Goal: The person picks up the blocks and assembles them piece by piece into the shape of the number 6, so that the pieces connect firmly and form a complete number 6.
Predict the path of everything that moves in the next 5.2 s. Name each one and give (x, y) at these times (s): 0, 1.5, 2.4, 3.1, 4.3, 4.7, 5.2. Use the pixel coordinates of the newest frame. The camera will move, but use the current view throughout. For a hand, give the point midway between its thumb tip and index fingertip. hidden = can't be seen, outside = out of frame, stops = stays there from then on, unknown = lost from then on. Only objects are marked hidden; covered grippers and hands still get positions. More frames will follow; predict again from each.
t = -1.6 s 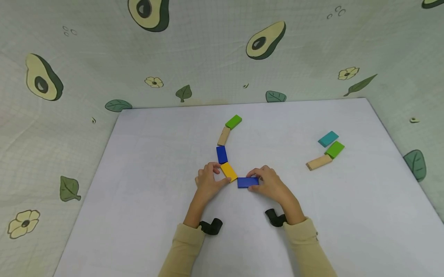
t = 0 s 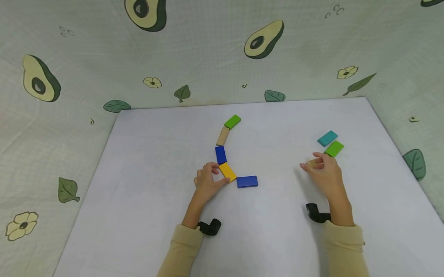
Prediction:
plain wooden block: (316, 162) (318, 161) (321, 161) (307, 163) (275, 169) (272, 170) (265, 172)
right hand: (312, 159) (327, 165) (329, 166) (316, 167) (283, 171) (277, 171) (271, 169)

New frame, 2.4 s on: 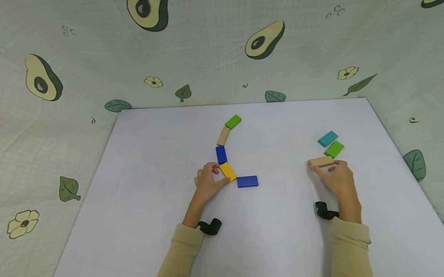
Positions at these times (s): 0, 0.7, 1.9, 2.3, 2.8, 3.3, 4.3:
plain wooden block: (321, 162) (307, 163) (276, 169) (273, 169) (266, 172) stops
right hand: (330, 166) (316, 167) (283, 171) (278, 171) (272, 169) stops

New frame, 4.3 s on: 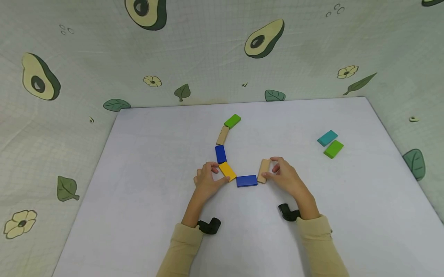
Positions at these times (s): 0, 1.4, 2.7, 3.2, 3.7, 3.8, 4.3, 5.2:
green rectangular block: (334, 149) (334, 149) (333, 149) (333, 149) (328, 149) (324, 148) (299, 142) (272, 145)
left hand: (224, 173) (214, 150) (218, 152) stops
right hand: (270, 167) (335, 148) (343, 147) (344, 147) (337, 145) (334, 145) (307, 145) (279, 147)

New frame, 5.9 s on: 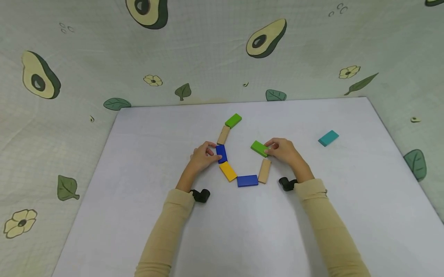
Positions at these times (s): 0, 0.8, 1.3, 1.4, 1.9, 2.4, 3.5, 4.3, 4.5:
right hand: (268, 148) (271, 148) (273, 164) (272, 168) (271, 173) (272, 171) (274, 151) stops

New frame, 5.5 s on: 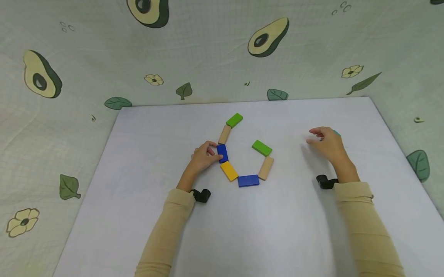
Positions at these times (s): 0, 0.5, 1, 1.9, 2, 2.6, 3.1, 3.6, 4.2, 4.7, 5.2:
teal rectangular block: (336, 133) (329, 140) (330, 142) (327, 141) (324, 139) (295, 134) (264, 135) (241, 139) (234, 145) stops
right hand: (313, 136) (329, 140) (332, 143) (328, 141) (324, 140) (294, 134) (263, 135) (240, 139) (234, 145) (234, 145) (239, 140)

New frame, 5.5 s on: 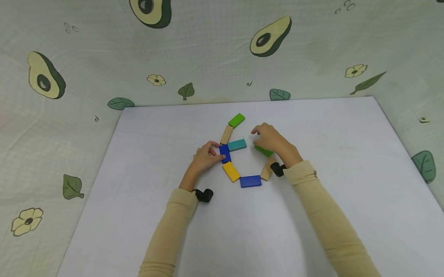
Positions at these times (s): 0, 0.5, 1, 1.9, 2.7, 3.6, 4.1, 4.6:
left hand: (223, 152) (222, 152) (223, 149) (234, 146) (234, 145) (229, 158) (229, 162) (228, 163)
right hand: (255, 138) (266, 146) (261, 147) (258, 146) (259, 145) (277, 160) (273, 159) (271, 158)

